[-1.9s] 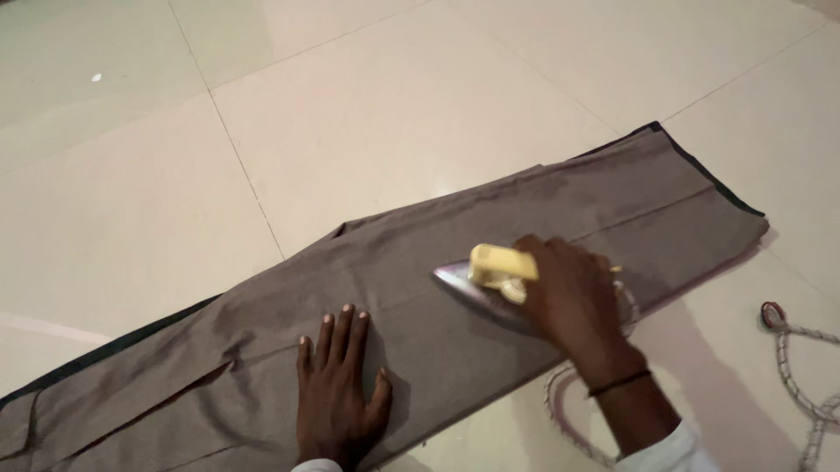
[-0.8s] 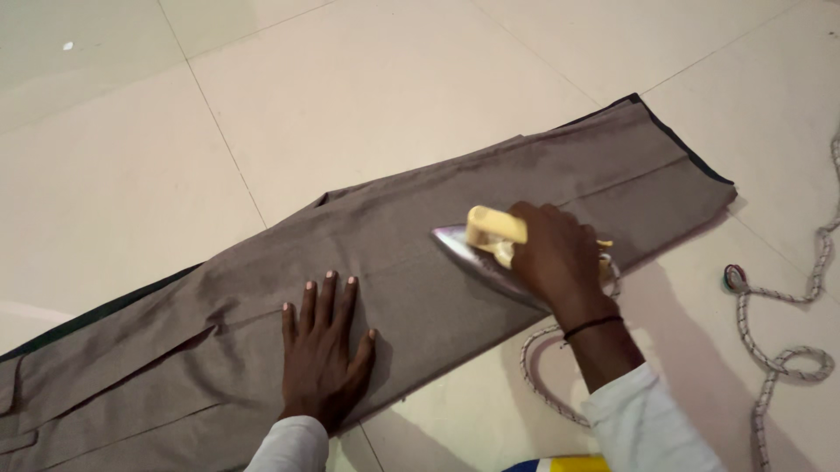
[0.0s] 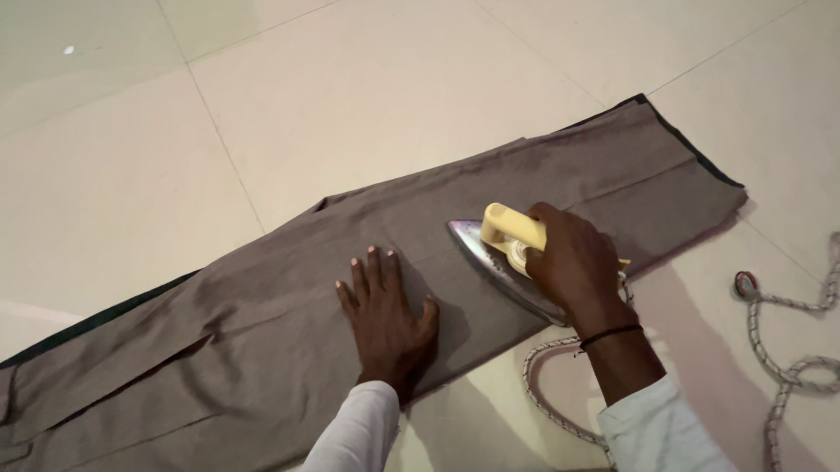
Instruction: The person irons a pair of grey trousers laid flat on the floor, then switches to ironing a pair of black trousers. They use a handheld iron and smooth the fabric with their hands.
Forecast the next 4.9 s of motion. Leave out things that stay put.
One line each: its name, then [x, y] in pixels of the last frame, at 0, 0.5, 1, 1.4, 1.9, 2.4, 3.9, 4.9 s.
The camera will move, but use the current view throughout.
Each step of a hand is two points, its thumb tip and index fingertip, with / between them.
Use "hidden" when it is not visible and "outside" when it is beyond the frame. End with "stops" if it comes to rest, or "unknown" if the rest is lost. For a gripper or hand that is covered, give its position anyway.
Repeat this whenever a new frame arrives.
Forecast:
yellow-handled clothes iron: [521, 257] [535, 262] [527, 267] [542, 254] [566, 228] [601, 240] [650, 216] [669, 222]
left hand: [428, 298]/[386, 252] [447, 305]/[418, 254] [501, 325]/[462, 266] [520, 339]/[488, 274] [539, 333]/[524, 270] [551, 319]/[533, 262] [545, 293]/[540, 247] [564, 323]/[542, 251]
right hand: [528, 251]/[530, 221] [540, 254]/[550, 224] [538, 259]/[548, 233] [551, 246]/[566, 222] [576, 210]/[590, 190] [608, 226]/[625, 198] [645, 193]/[670, 186] [670, 200]/[665, 197]

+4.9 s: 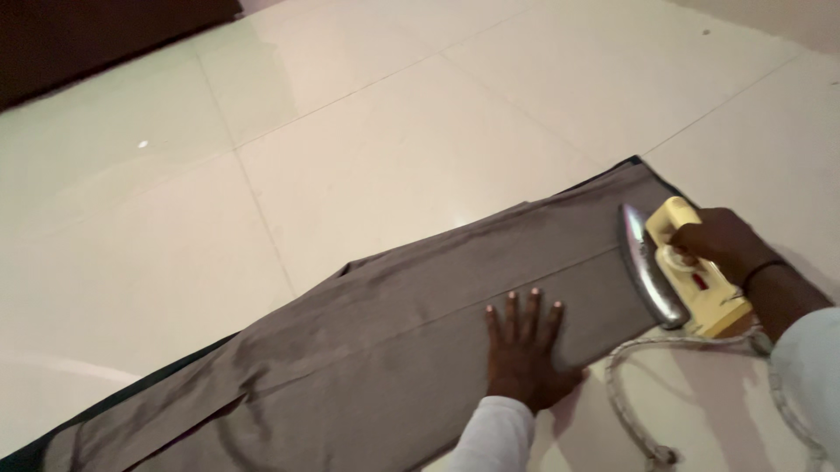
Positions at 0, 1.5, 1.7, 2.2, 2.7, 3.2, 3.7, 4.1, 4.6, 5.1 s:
yellow-handled clothes iron: [680, 266] [785, 319] [781, 313] stops
grey trousers: [381, 338] [381, 338] [381, 338] [381, 338] [406, 342] [410, 343] [396, 344] [399, 347] [392, 349] [395, 353]
left hand: [585, 375]/[556, 302] [593, 369]/[560, 299] [592, 368]/[559, 298] [600, 364]/[561, 303] [572, 353]/[574, 347] [578, 341]/[572, 339] [548, 379]/[548, 360] [545, 372]/[540, 357] [545, 383]/[541, 371] [542, 366]/[537, 358]
right hand: [677, 245]/[672, 242] [777, 345]/[785, 346] [770, 342]/[778, 339] [752, 353]/[768, 338] [702, 369]/[695, 371] [623, 286]/[629, 301] [621, 295]/[637, 312] [629, 295]/[654, 297] [616, 283]/[629, 290] [624, 284]/[634, 287]

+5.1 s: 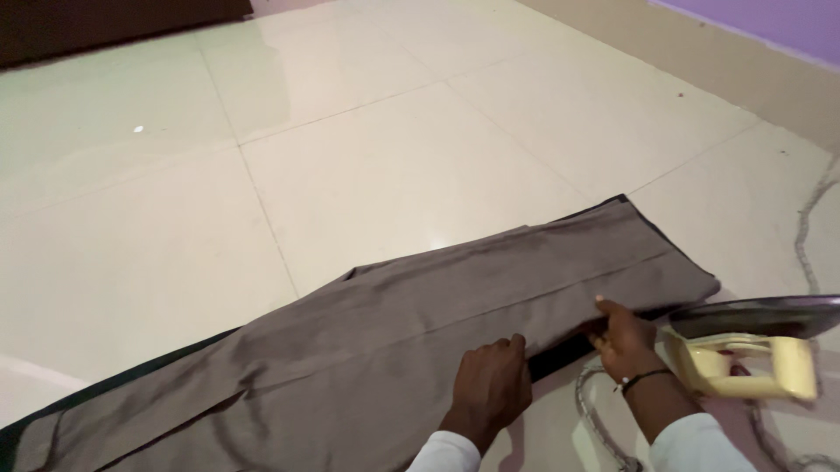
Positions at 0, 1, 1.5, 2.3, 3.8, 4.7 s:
grey trousers: [391, 338] [390, 328] [381, 321] [377, 319] [384, 337] [382, 335]
left hand: [520, 368]/[516, 360] [348, 443]/[342, 423] [278, 467]/[276, 444] [261, 439]/[234, 434] outside/[214, 452] outside/[193, 439]
right hand: [599, 301]/[608, 305] [601, 249]/[616, 225] [597, 235]/[608, 191] [615, 232]/[626, 197] [635, 257]/[649, 233] [629, 258]/[641, 238]

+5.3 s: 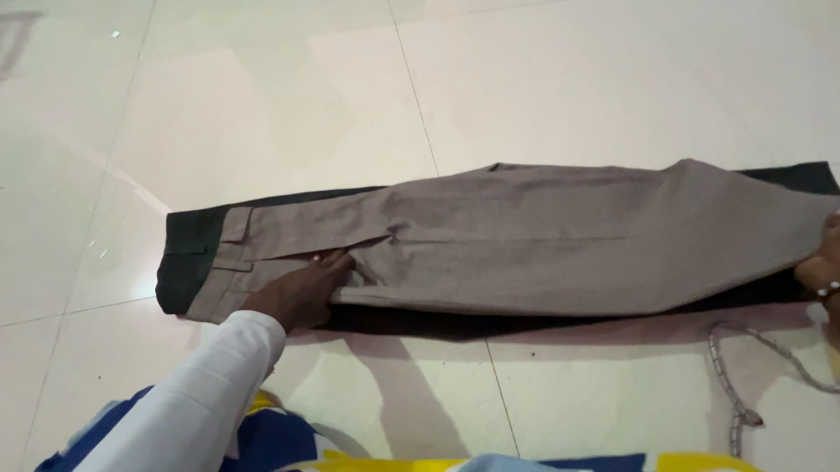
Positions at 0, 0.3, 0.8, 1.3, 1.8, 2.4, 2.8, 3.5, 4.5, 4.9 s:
grey trousers: [509, 240] [504, 246] [507, 235] [433, 197] [176, 245] outside outside [258, 187] stops
black trousers: [486, 325] [486, 325] [486, 325] [486, 325] [486, 325] [486, 325] [486, 325] [486, 325] [486, 325] [546, 205]
left hand: [328, 309]/[351, 264] [330, 325]/[349, 274] [320, 285]/[337, 269] [193, 250]/[167, 205] outside outside outside outside [488, 284]/[506, 233] [466, 282]/[473, 280]

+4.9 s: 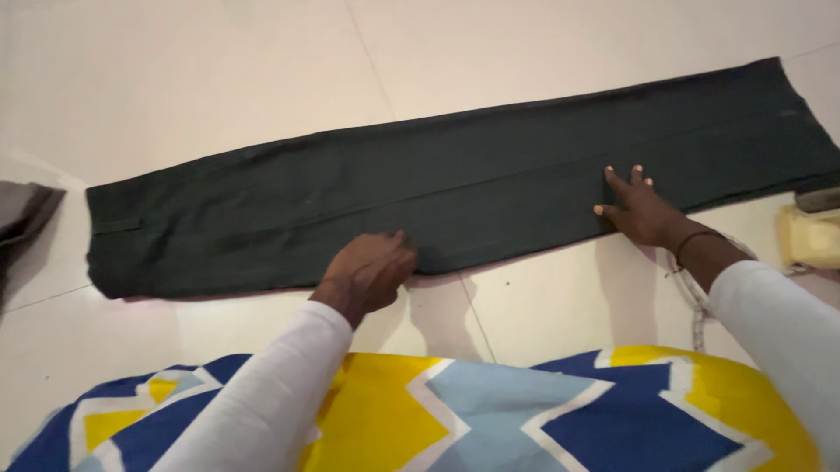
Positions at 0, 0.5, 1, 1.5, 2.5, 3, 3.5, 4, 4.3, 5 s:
yellow-handled clothes iron: [814, 233] [814, 233] [814, 233] outside [628, 136] [509, 132] [506, 152] [376, 216] [296, 233] [180, 264]
black trousers: [446, 190] [432, 200] [426, 195] stops
left hand: [385, 274]/[393, 270] [390, 292]/[388, 297] [448, 266]/[454, 251] [490, 260]/[509, 237] [434, 227]/[432, 196] [418, 218]/[413, 202] [414, 235]/[415, 198] [251, 255]/[244, 200] [223, 256]/[196, 205] [189, 245]/[174, 205]
right hand: [596, 208]/[607, 167] [618, 208]/[627, 172] [738, 236]/[759, 253] [801, 216]/outside [655, 159]/[656, 136] [565, 180]/[573, 167] [555, 181]/[579, 171] [463, 218]/[482, 197] [421, 228]/[436, 205] [306, 257]/[310, 231]

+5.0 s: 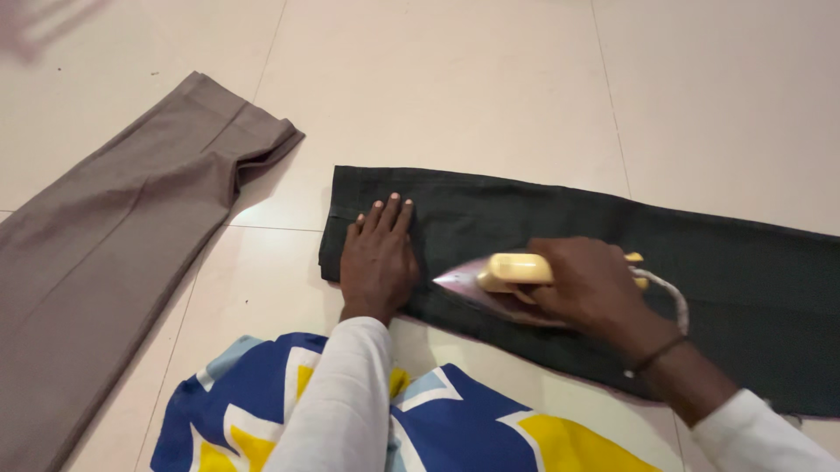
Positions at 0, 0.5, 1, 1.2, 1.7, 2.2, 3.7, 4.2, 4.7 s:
yellow-handled clothes iron: [525, 288] [488, 269] [461, 242] [460, 229] [451, 255] [457, 240] [471, 252] [441, 251] [455, 262]
left hand: [406, 238]/[405, 200] [354, 245]/[350, 210] [354, 248]/[348, 208] [353, 249]/[345, 207] [352, 253]/[344, 209] [352, 255]/[343, 209] stops
right hand: [522, 293]/[529, 268] [487, 274]/[506, 253] [461, 244]/[485, 225] [456, 229]/[481, 211] [451, 265]/[468, 237] [453, 246]/[476, 227] [467, 248]/[483, 234] [438, 247]/[456, 233] [447, 253]/[463, 238]

